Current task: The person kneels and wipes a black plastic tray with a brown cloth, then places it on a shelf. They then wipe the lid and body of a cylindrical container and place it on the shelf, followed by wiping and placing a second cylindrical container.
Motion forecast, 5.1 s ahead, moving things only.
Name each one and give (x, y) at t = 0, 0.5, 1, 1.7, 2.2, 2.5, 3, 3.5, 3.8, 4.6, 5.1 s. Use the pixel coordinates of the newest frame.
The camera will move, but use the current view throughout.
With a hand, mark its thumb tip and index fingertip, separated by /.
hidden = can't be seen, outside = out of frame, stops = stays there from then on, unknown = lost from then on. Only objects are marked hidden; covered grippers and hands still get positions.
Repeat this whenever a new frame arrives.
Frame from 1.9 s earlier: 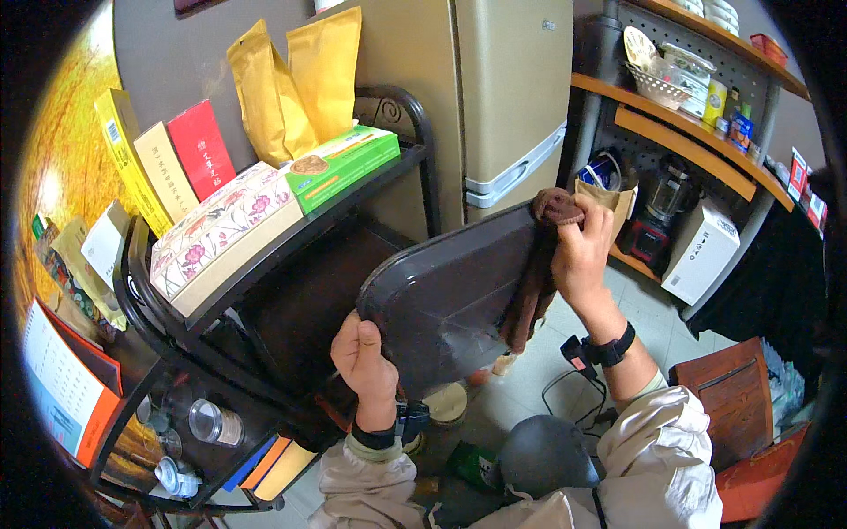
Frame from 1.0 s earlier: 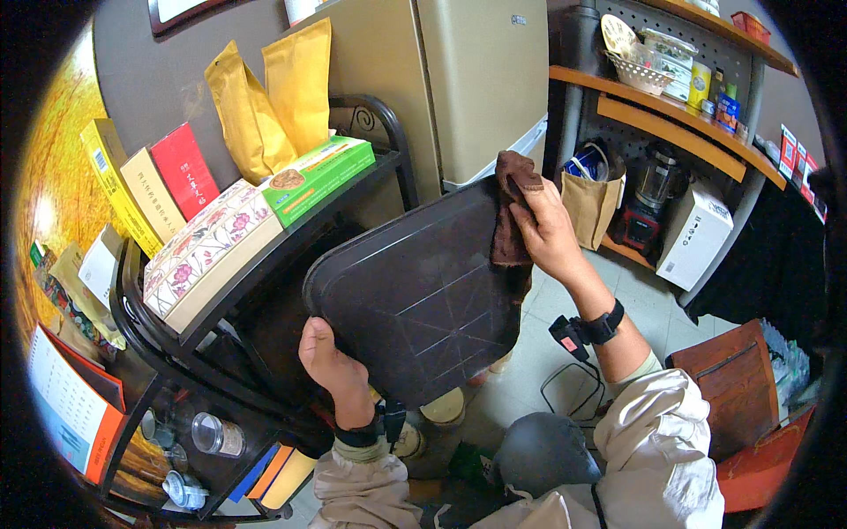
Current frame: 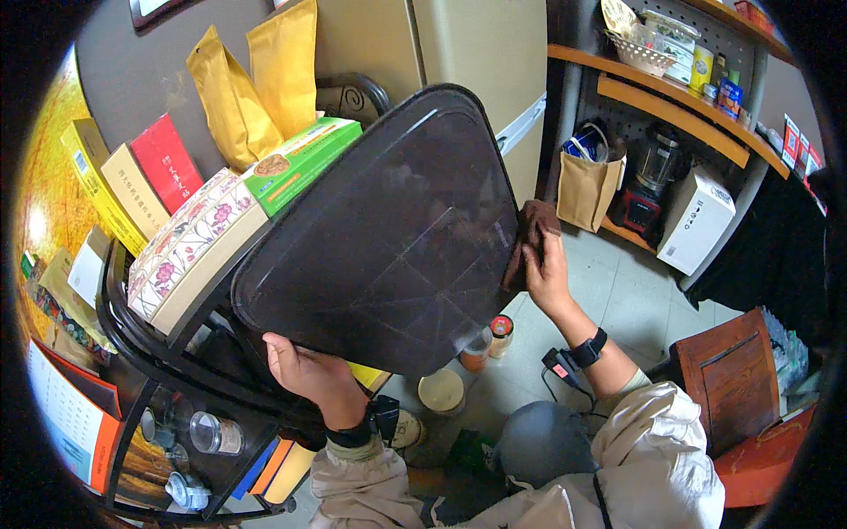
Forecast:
black plastic tray: (394, 249) (385, 233) (371, 218) (353, 212) (358, 218) (355, 218) (363, 217) (374, 230) (375, 247) (389, 270) (408, 252)
brown cloth: (531, 238) (531, 285) (519, 278) (483, 326) (485, 344) (535, 262) (533, 221) (503, 182) (474, 131) (373, 222) (329, 282)
left hand: (267, 335)/(273, 309) (262, 339)/(266, 314) (255, 342)/(263, 308) (244, 350)/(252, 313) (248, 346)/(258, 311) (254, 348)/(259, 311) (255, 345)/(260, 311) (282, 337)/(274, 309) (287, 325)/(301, 320) (295, 309)/(313, 306) (315, 305)/(312, 279)
right hand: (526, 248)/(536, 213) (534, 273)/(550, 243) (518, 271)/(536, 240) (482, 310)/(490, 283) (503, 327)/(494, 304) (545, 252)/(550, 226) (513, 241)/(527, 200) (478, 219)/(495, 164) (449, 178)/(459, 114) (369, 261)/(341, 226) (342, 322)/(318, 308)

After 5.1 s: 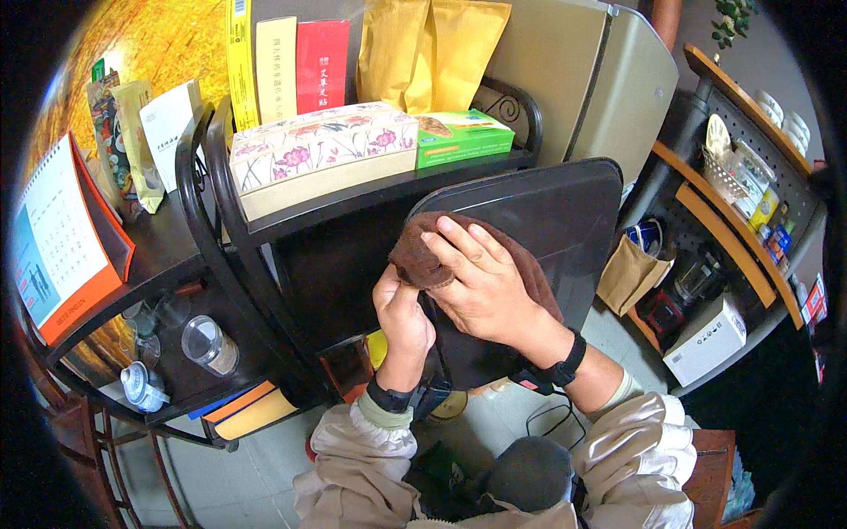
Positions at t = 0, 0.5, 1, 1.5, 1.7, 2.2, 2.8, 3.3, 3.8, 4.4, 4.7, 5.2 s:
black plastic tray: (519, 258) (507, 267) (511, 265) (504, 271) (505, 276) (504, 281) (493, 270) (503, 278) (505, 265) (500, 253) (499, 249) (485, 268)
brown cloth: (443, 251) (471, 294) (498, 333) (550, 337) (554, 308) (546, 279) (543, 266) (476, 255) (452, 359) (504, 389) (538, 369) (567, 198)
left hand: (411, 267)/(417, 243) (402, 256)/(419, 270) (400, 251)/(421, 249) (410, 252)/(425, 256) (419, 255)/(434, 263) (412, 255)/(430, 251) (396, 255)/(413, 250) (406, 253)/(423, 254) (398, 247)/(418, 248) (377, 255)/(393, 258) (378, 257)/(397, 249) (391, 267)/(404, 253)
right hand: (436, 293)/(421, 270) (465, 331)/(443, 318) (485, 367)/(474, 358) (585, 304)/(573, 298) (622, 237)/(619, 217) (567, 251)/(566, 236) (556, 269)/(551, 253) (484, 269)/(470, 241) (470, 375)/(447, 361) (513, 396)/(498, 389) (551, 394)/(543, 382) (569, 211)/(568, 174)

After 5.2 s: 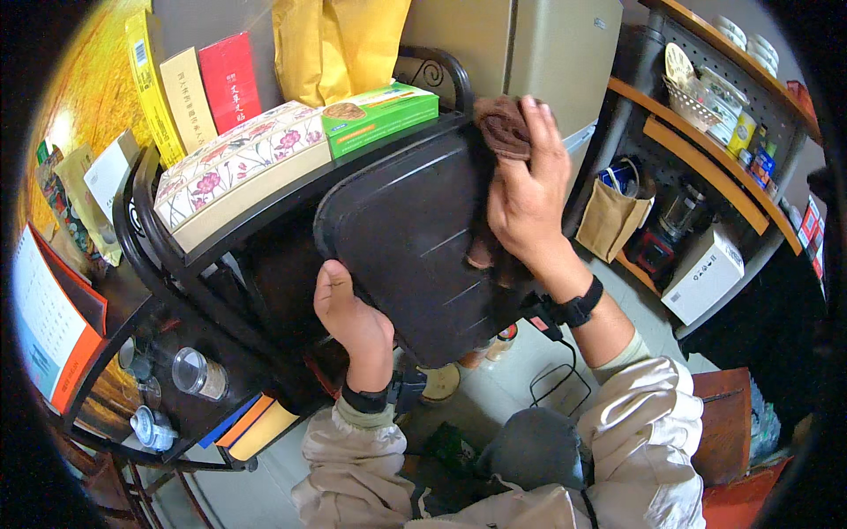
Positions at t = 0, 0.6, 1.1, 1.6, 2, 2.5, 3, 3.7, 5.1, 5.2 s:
black plastic tray: (430, 245) (435, 220) (407, 207) (422, 216) (418, 222) (421, 212) (389, 205) (420, 197) (386, 155) (381, 149)
brown cloth: (503, 152) (545, 233) (521, 296) (566, 164) (481, 209) (467, 317) (507, 318) (578, 266) (462, 290) (432, 320)
left hand: (330, 264)/(344, 246) (313, 269)/(328, 247) (279, 275)/(296, 247) (285, 269)/(304, 242) (289, 264)/(309, 238) (278, 269)/(299, 240) (256, 280)/(276, 255) (265, 277)/(278, 244) (318, 304)/(349, 248) (318, 300)/(347, 249)
right hand: (509, 166)/(498, 126) (536, 234)/(549, 205) (533, 290)/(537, 258) (561, 179)/(563, 149) (493, 239)/(493, 234) (483, 338)/(475, 336) (515, 337)/(514, 330) (592, 230)/(600, 209) (453, 324)/(479, 279) (424, 355)/(436, 310)

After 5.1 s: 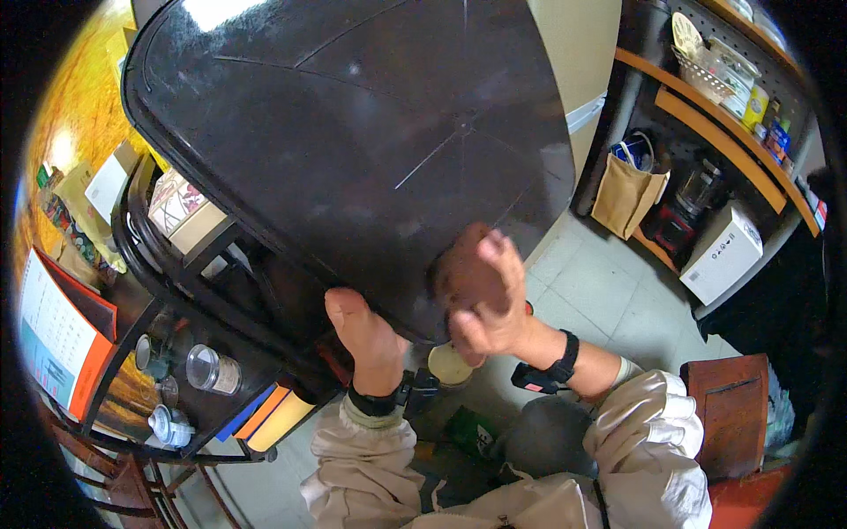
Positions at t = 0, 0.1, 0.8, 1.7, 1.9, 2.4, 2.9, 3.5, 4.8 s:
black plastic tray: (377, 139) (372, 133) (403, 141) (469, 317) (453, 315) (435, 295) (418, 285) (372, 273) (345, 250)
brown cloth: (466, 275) (436, 307) (591, 217) hidden hidden hidden hidden (491, 310) (510, 284)
left hand: (315, 297)/(347, 237) (316, 292)/(345, 238) (320, 282)/(350, 242) (453, 393)/(455, 369) (416, 377)/(421, 360) (394, 354)/(400, 339) (361, 336)/(369, 317) (331, 342)/(336, 324) (364, 304)/(366, 272)
right hand: (459, 310)/(482, 263) (430, 343)/(438, 298) (596, 203)/(618, 181) (602, 248)/(588, 237) (595, 251)/(575, 243) (594, 252)/(567, 254) (550, 272)/(535, 262) (476, 255)/(465, 247) (522, 238)/(506, 241)

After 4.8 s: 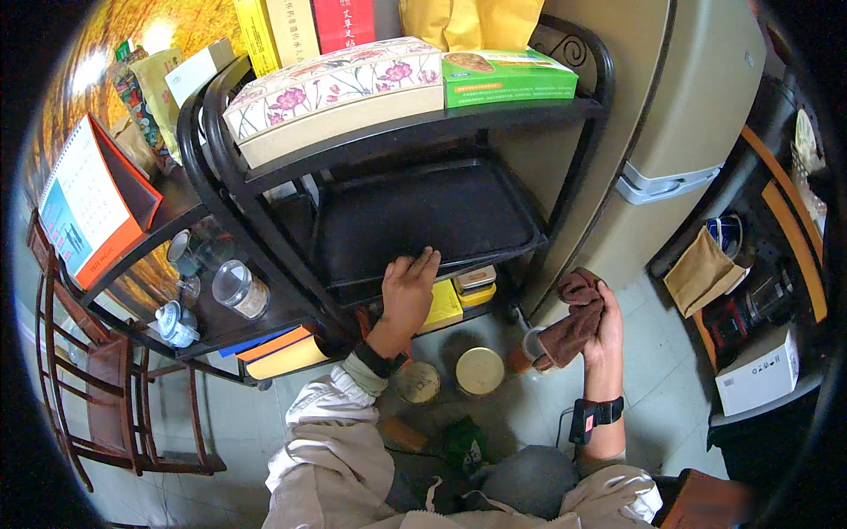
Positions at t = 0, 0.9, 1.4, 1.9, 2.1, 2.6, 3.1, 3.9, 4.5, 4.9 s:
brown cloth: (572, 320) (573, 326) (582, 327) (583, 316) (584, 306) (547, 286) (520, 325) (523, 300) (453, 286) (424, 268)
cylindrical container with gold lid: (479, 372) (479, 372) (479, 372) (479, 372) (479, 372) (479, 372) (473, 369) (490, 352) (442, 333) (414, 320)
left hand: (422, 283)/(437, 252) (449, 271)/(458, 245) (471, 272)/(474, 245) (461, 270)/(474, 244) (461, 271)/(475, 243) (491, 370)/(494, 325) (493, 399)/(483, 352) (498, 391)/(458, 327) (458, 376)/(400, 303) (422, 356)/(359, 286)
right hand: (601, 280)/(585, 275) (600, 287)/(586, 282) (608, 290)/(595, 285) (609, 276)/(597, 270) (610, 261)/(594, 254) (572, 234)/(551, 233) (538, 288)/(521, 290) (520, 262)/(510, 267) (439, 315)/(438, 278) (420, 291)/(418, 258)

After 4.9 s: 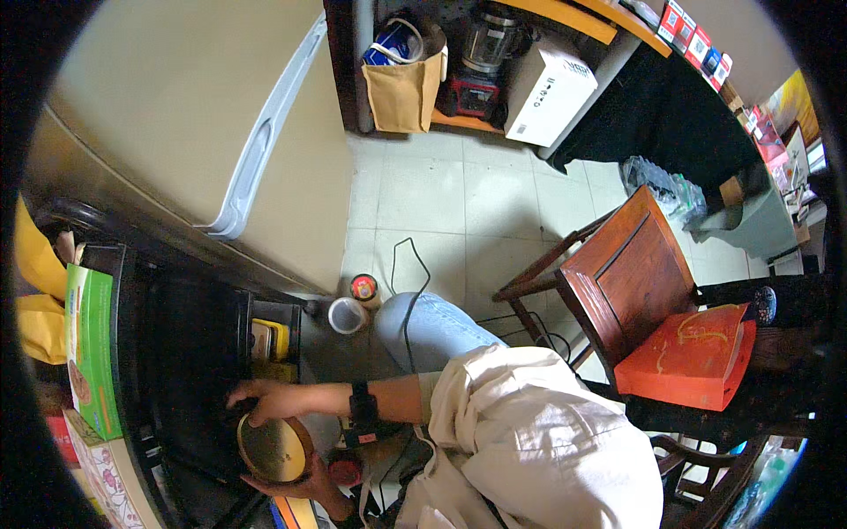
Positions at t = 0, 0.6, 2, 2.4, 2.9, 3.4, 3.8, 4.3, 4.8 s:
brown cloth: (238, 413) (252, 397) (154, 397) (78, 391) (131, 436) (160, 455) hidden hidden hidden
cylindrical container with gold lid: (281, 447) (294, 442) (219, 474) (162, 495) (226, 520) (240, 523) hidden hidden hidden
left hand: (312, 449)/(245, 475) (331, 440)/(263, 471) (277, 460)/(172, 487) (265, 476)/(140, 506) (317, 499)/outside (323, 515)/(194, 511) outside unknown
right hand: (257, 427)/(229, 412) (268, 425)/(241, 411) (179, 439)/(140, 403) (112, 450)/(72, 397) (167, 480)/(123, 441) (194, 480)/(149, 456) unknown

